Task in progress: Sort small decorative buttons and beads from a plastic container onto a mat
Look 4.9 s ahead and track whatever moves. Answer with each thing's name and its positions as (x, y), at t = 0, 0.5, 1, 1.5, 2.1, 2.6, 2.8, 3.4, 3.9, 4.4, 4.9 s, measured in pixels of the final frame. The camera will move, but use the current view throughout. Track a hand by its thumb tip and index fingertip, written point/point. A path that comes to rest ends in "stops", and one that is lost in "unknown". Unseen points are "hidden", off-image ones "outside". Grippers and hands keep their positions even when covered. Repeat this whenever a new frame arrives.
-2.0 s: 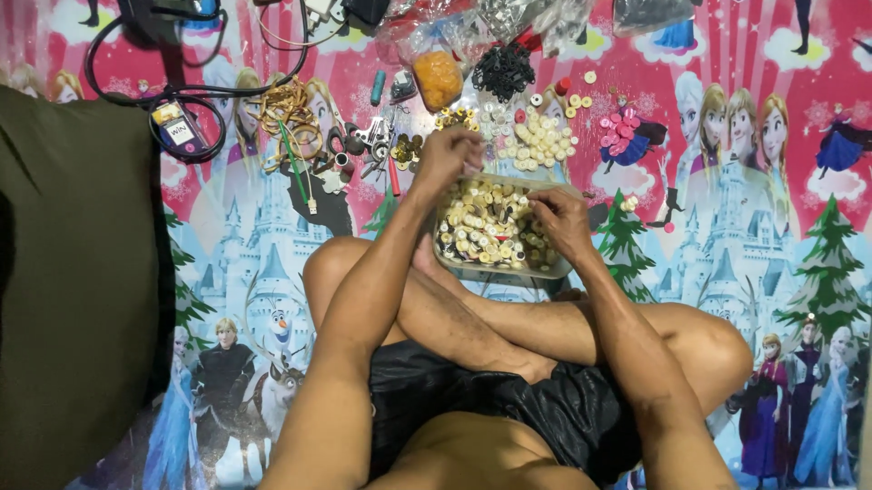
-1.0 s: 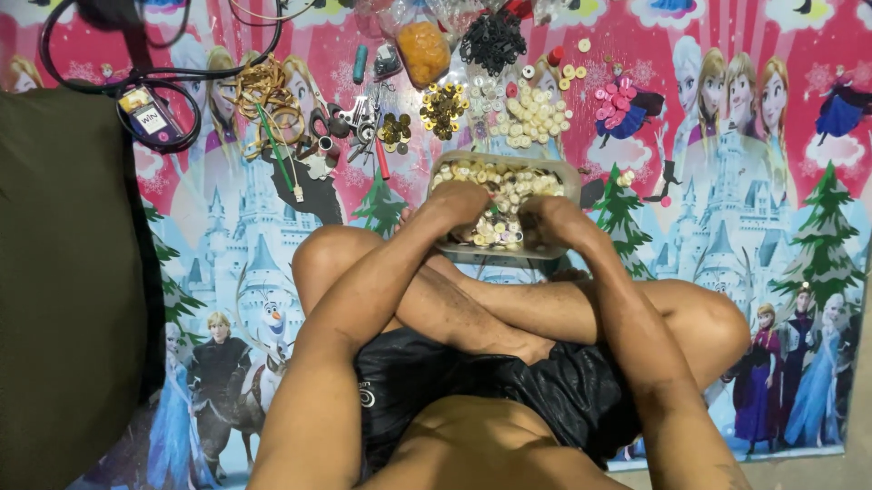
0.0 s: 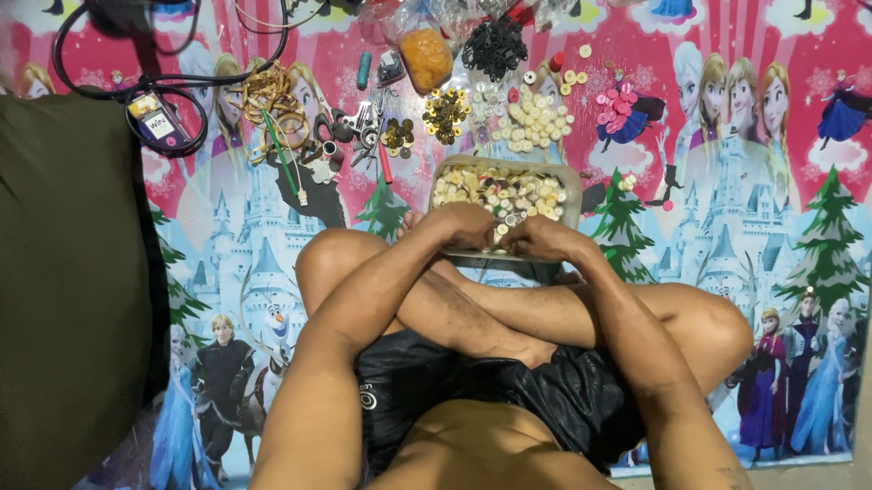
left hand: (481, 246)/(487, 244) (484, 229)/(488, 232) (489, 228)/(491, 233) (490, 216)/(491, 222) (487, 214)/(484, 220) (482, 228)/(475, 229) (483, 205)/(475, 212) (484, 203)/(474, 210) (490, 212)/(484, 216) (488, 233)/(481, 233) (472, 211)/(469, 216)
right hand: (514, 248)/(501, 251) (515, 242)/(499, 242) (520, 234)/(503, 232) (529, 223)/(510, 221) (528, 220)/(506, 216) (505, 237)/(485, 231) (525, 223)/(505, 215) (530, 221)/(513, 215) (525, 225)/(508, 222) stops

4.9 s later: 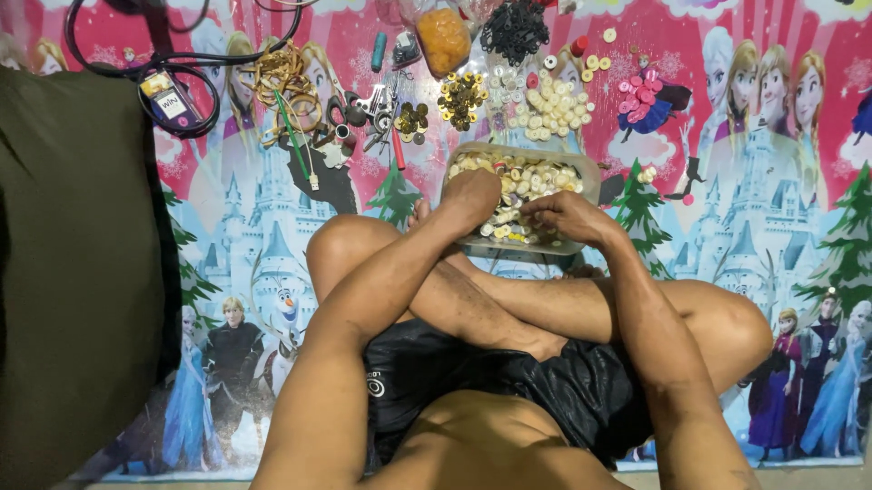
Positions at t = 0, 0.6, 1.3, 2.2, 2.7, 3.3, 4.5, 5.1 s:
left hand: (485, 199)/(482, 205) (492, 197)/(477, 189) (491, 204)/(479, 205) (494, 206)/(485, 209) (494, 193)/(492, 197) (499, 183)/(505, 184) (483, 186)/(489, 179) (499, 192)/(515, 177)
right hand: (536, 216)/(520, 214) (529, 220)/(511, 218) (525, 231)/(504, 232) (564, 214)/(546, 217) (558, 217)/(540, 215) (540, 203)/(532, 197) (548, 195)/(540, 179) (545, 203)/(535, 176)

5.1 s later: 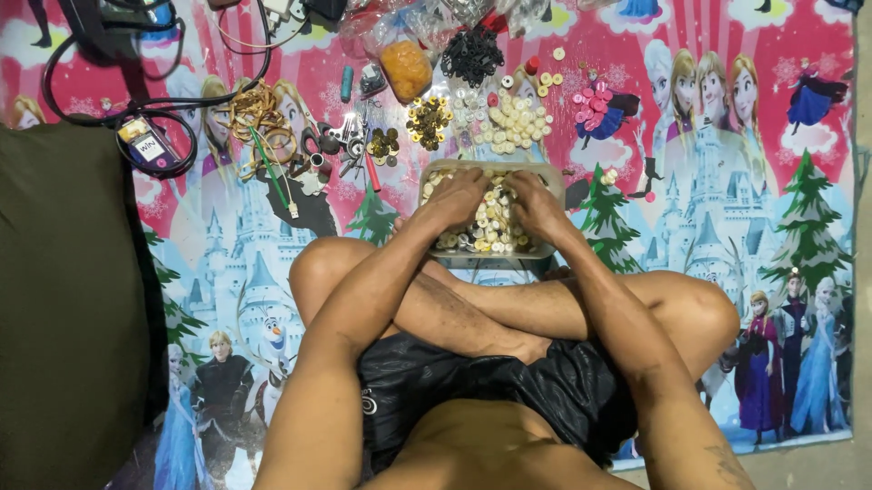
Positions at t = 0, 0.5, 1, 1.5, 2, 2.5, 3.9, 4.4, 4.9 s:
small bunch of cream buttons: hidden hidden hidden (509, 190) (502, 191) (503, 192) (527, 115) hidden hidden
left hand: (471, 202)/(485, 186) (480, 196)/(488, 182) (483, 198)/(486, 191) (480, 196)/(481, 199) (494, 188)/(505, 190) (488, 183)/(493, 186) (488, 155)/(493, 150) (482, 166)/(482, 169) (483, 168)/(483, 171)
right hand: (516, 208)/(504, 184) (502, 191)/(496, 175) (500, 204)/(498, 190) (514, 188)/(514, 186) (509, 185)/(506, 185) (513, 185)/(502, 184) (530, 130)/(527, 115) (536, 108)/(526, 100) (498, 106)/(493, 97)

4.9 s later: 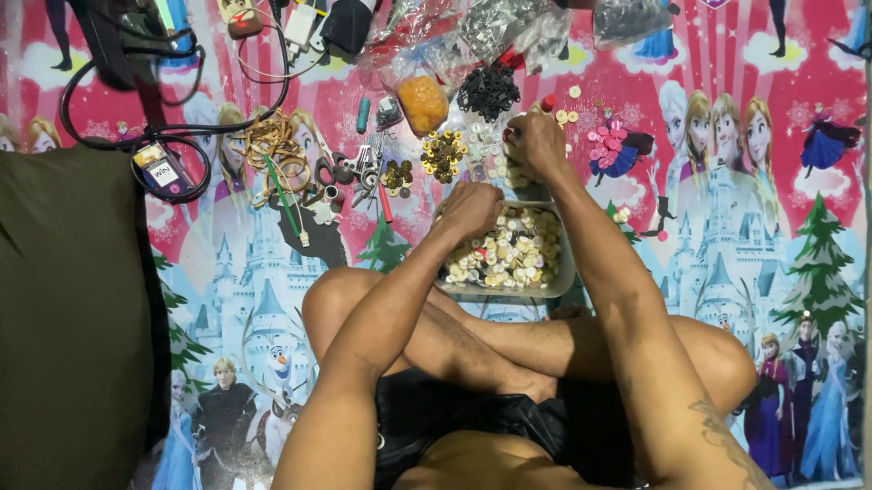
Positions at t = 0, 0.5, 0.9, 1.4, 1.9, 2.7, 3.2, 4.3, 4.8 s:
left hand: (500, 207)/(499, 208) (497, 206)/(499, 208) (500, 207)/(500, 208) (502, 210)/(503, 209) (493, 237)/(491, 233) (478, 238)/(483, 239) (484, 243)/(495, 231) (489, 263)/(504, 258) (488, 256)/(498, 254)
right hand: (515, 143)/(509, 133) (506, 145)/(505, 138) (516, 131)/(517, 122) (529, 130)/(528, 122) (537, 241)/(533, 233) (517, 242)/(517, 240) (508, 268)/(502, 247) (525, 247)/(519, 243) (516, 272)/(507, 249)

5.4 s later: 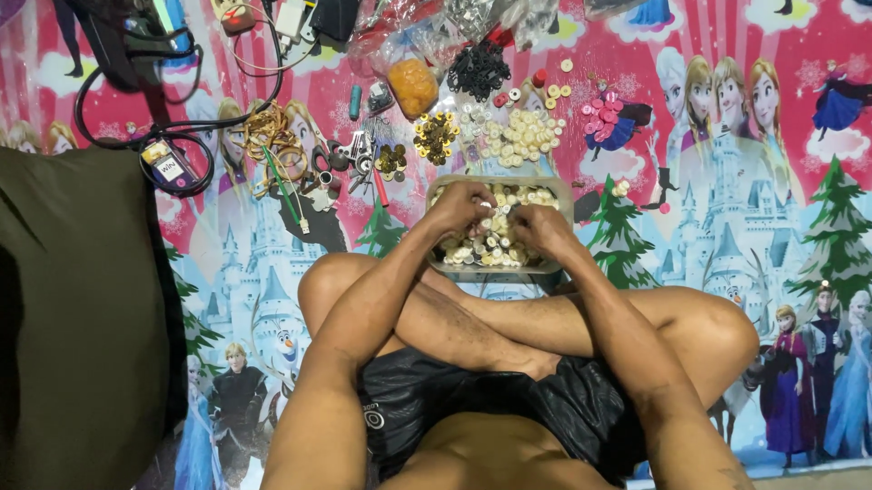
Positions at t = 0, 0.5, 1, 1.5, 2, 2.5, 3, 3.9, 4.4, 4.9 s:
small bunch of cream and white buttons: (486, 206) (486, 213) (504, 208) (519, 208) (523, 209) (514, 207) (518, 206) (528, 153) (517, 134) (525, 127)
left hand: (495, 214)/(496, 205) (486, 187)/(495, 197) (491, 203)/(497, 194) (512, 208)/(521, 200) (516, 213)/(529, 205) (498, 197)/(517, 194) (510, 197)/(521, 189) (497, 163)/(499, 160) (502, 158)/(504, 151) (502, 155)/(503, 151)
right hand: (513, 230)/(511, 222) (503, 226)/(503, 222) (514, 204)/(508, 206) (522, 196)/(511, 194) (531, 190)/(513, 190) (522, 198)/(515, 192) (521, 194)/(514, 190) (530, 157)/(530, 150) (518, 139)/(515, 136) (533, 129)/(526, 120)

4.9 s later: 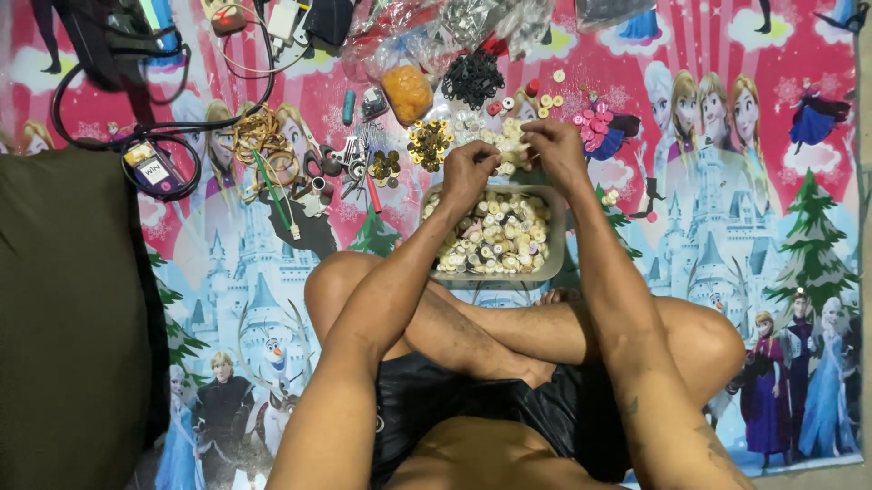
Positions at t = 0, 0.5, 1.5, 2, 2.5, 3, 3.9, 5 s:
small bunch of cream and white buttons: (523, 133) (513, 157) hidden hidden hidden hidden hidden hidden
left hand: (500, 161)/(501, 156) (504, 170)/(508, 162) (502, 179)/(506, 176) (504, 174)/(507, 174) (499, 179)/(501, 176) (486, 220)/(491, 221) (495, 221)/(483, 230) (475, 227)/(480, 222)
right hand: (531, 135)/(524, 126) (517, 154)/(520, 150) (540, 113)/(545, 92) (560, 91)/(554, 74) (569, 116)/(564, 100) (517, 223)/(511, 216) (512, 211)/(509, 205) (498, 226)/(497, 223)

